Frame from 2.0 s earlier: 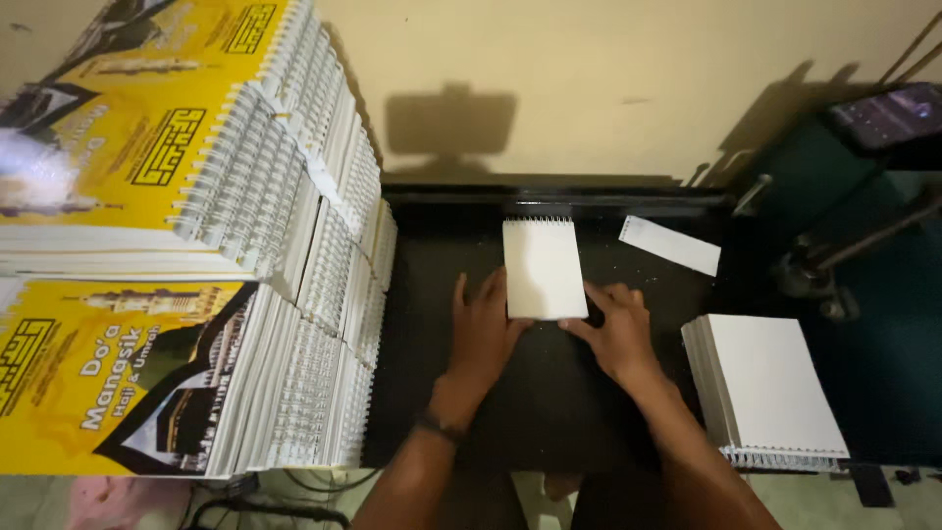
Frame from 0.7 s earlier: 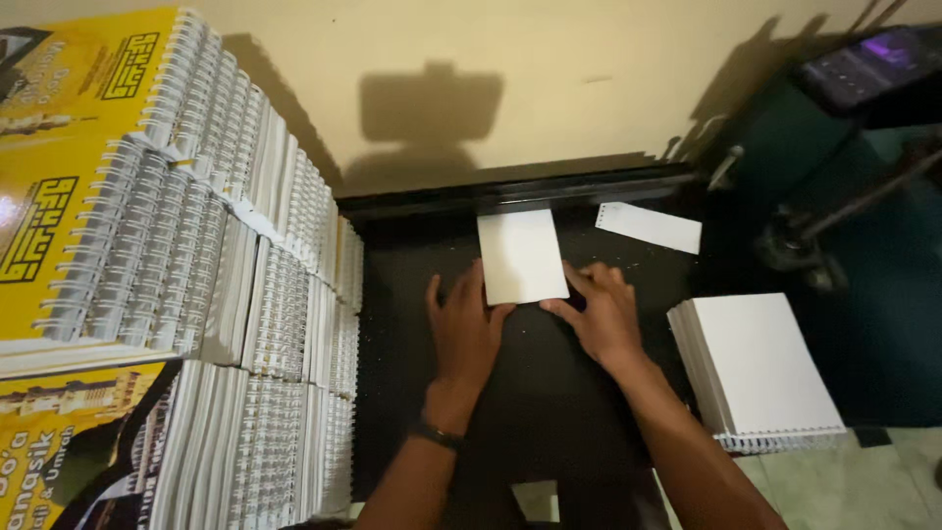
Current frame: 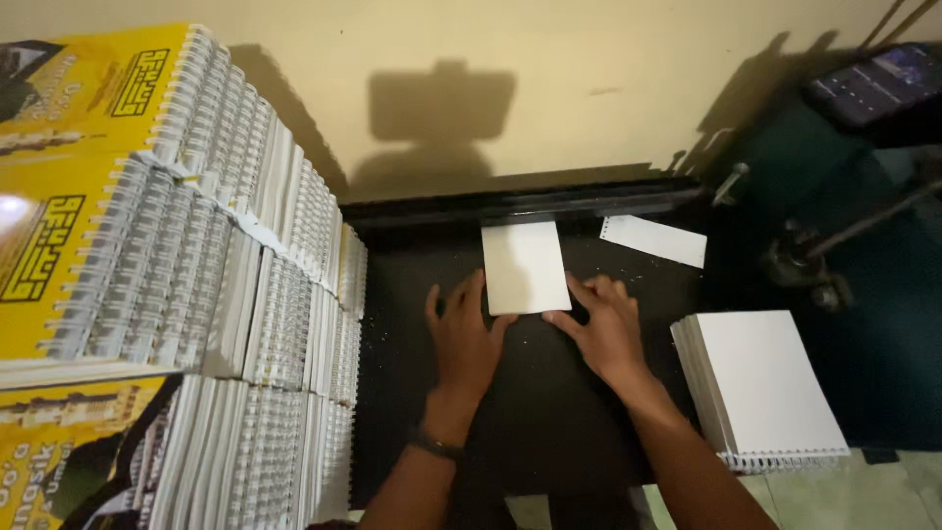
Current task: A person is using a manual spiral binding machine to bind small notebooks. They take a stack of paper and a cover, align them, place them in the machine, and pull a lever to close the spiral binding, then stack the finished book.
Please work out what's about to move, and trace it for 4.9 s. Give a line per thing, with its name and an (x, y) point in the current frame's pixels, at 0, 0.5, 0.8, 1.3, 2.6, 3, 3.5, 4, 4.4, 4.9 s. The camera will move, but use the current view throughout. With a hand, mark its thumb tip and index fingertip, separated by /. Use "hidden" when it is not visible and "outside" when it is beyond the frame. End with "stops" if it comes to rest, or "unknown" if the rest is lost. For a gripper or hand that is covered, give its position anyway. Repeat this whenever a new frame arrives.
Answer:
small spiral notebook with yellow cover and white pages: (525, 266) (527, 264) (526, 268) (527, 267) (536, 344) (536, 348) (533, 328) (534, 301) (521, 296) (522, 269)
left hand: (512, 315)/(481, 273) (514, 314)/(483, 275) (512, 318)/(480, 275) (517, 315)/(479, 266) (500, 342)/(497, 324) (507, 354)/(500, 330) (501, 324)/(481, 287) (490, 329)/(477, 303) (515, 354)/(473, 285) (512, 317)/(478, 272)
right hand: (548, 317)/(566, 277) (550, 318)/(565, 275) (549, 319)/(563, 279) (552, 315)/(564, 277) (577, 340)/(577, 310) (576, 349)/(576, 321) (550, 340)/(551, 304) (569, 298)/(598, 273) (544, 354)/(569, 292) (544, 317)/(564, 276)

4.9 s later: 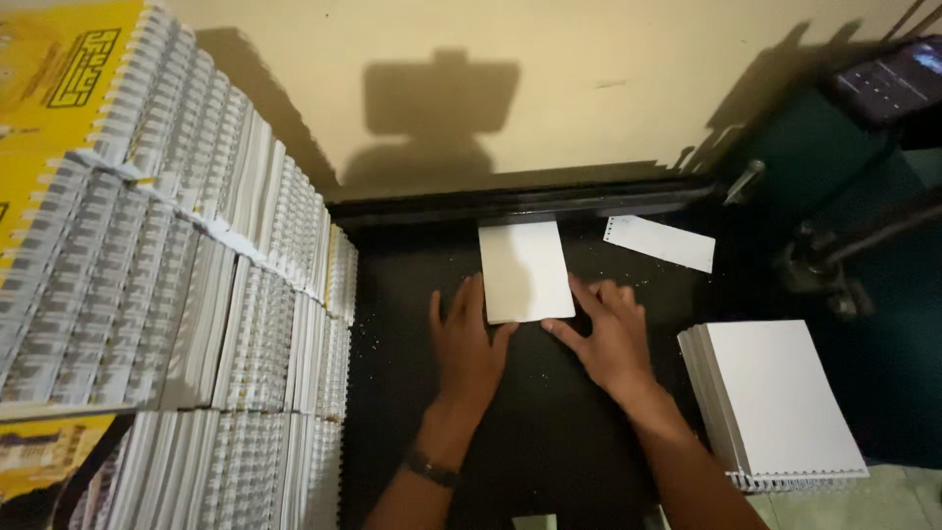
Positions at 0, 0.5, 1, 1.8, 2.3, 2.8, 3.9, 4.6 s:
small spiral notebook with yellow cover and white pages: (525, 271) (527, 270) (538, 326) (553, 305) (538, 310) (540, 311) (525, 320) (530, 321)
left hand: (515, 323)/(478, 275) (518, 326)/(476, 276) (506, 334)/(462, 281) (550, 377)/(547, 315) (525, 347)/(513, 305) (526, 338)/(515, 306) (502, 327)/(451, 280) (516, 338)/(492, 316)
right hand: (548, 322)/(569, 279) (548, 319)/(568, 284) (584, 312)/(593, 286) (591, 314)/(561, 313) (550, 335)/(587, 267) (547, 335)/(597, 267) (567, 332)/(563, 304) (584, 322)/(590, 294)

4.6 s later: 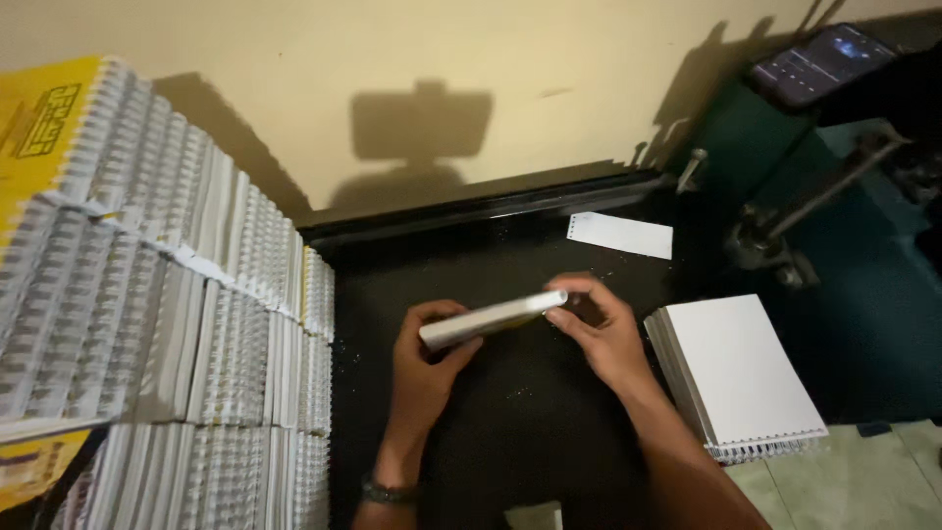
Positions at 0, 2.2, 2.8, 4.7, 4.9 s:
small spiral notebook with yellow cover and white pages: (493, 319) outside outside hidden hidden
small spiral notebook with yellow cover and white pages: (742, 370) (742, 370) (742, 370) (742, 370) (736, 388)
left hand: (480, 337)/(456, 318) outside outside unknown

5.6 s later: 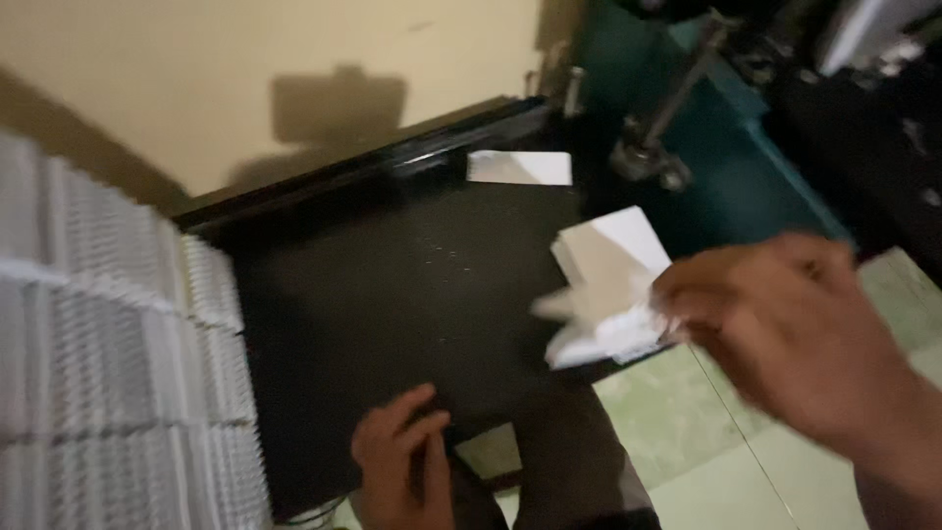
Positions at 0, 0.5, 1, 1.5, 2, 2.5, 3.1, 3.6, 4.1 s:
small spiral notebook with yellow cover and white pages: (603, 321) (376, 412) (392, 408) (414, 389) (427, 386) (429, 343) (431, 332) (391, 226) (391, 224)
left hand: (440, 421)/(444, 403) (379, 426)/(380, 390) (377, 415)/(387, 390) (397, 416)/(392, 383) (412, 410)/(402, 374) (396, 389)/(360, 355) (434, 400)/(381, 348) (397, 273)/(343, 233) (399, 272)/(346, 241)
right hand: (678, 324)/(662, 307) (427, 394)/(412, 390) (409, 391)/(406, 384) (463, 375)/(440, 347) (456, 390)/(436, 354) (459, 280)/(459, 244) (477, 400)/(479, 322) (425, 270)/(443, 214) (429, 271)/(439, 217)

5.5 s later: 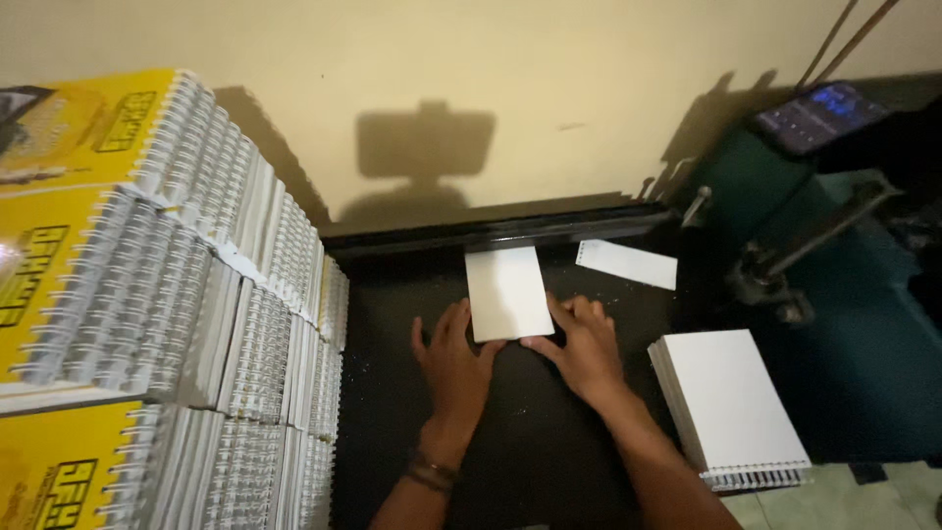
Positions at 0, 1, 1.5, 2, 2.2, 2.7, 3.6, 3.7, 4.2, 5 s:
small spiral notebook with yellow cover and white pages: (508, 293) (509, 291) (509, 293) (510, 293) (506, 312) (501, 338) (501, 341) (502, 339) (524, 315) (509, 348)
left hand: (501, 341)/(467, 300) (501, 339)/(468, 298) (501, 341)/(466, 297) (504, 338)/(468, 297) (483, 328)/(452, 303) (465, 329)/(448, 302) (462, 335)/(465, 324) (463, 333)/(461, 314) (500, 355)/(457, 296) (488, 350)/(483, 331)
right hand: (527, 342)/(546, 295) (529, 337)/(547, 295) (527, 341)/(548, 297) (528, 341)/(542, 294) (540, 327)/(546, 310) (542, 343)/(557, 303) (519, 353)/(520, 331) (518, 351)/(516, 330) (546, 339)/(538, 317) (546, 352)/(541, 331)

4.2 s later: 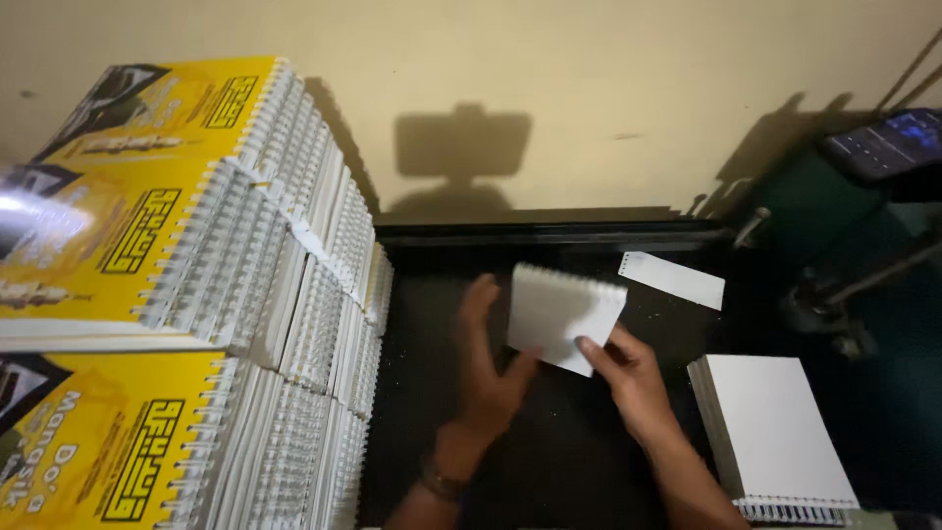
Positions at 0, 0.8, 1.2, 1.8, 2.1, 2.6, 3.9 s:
small spiral notebook with yellow cover and white pages: (562, 318) (547, 350) (541, 313) (548, 295) (548, 293) (545, 299) (581, 344)
left hand: (538, 353)/(500, 291) (528, 347)/(524, 328) (513, 334)/(488, 304) (538, 339)/(508, 287) (538, 337)/(507, 291) (538, 336)/(494, 293) (600, 414)/(553, 303)
right hand: (582, 344)/(575, 322) (583, 356)/(580, 335) (574, 337)/(582, 317) (568, 343)/(589, 309) (569, 341)/(586, 309) (572, 337)/(585, 317) (603, 323)/(589, 313)

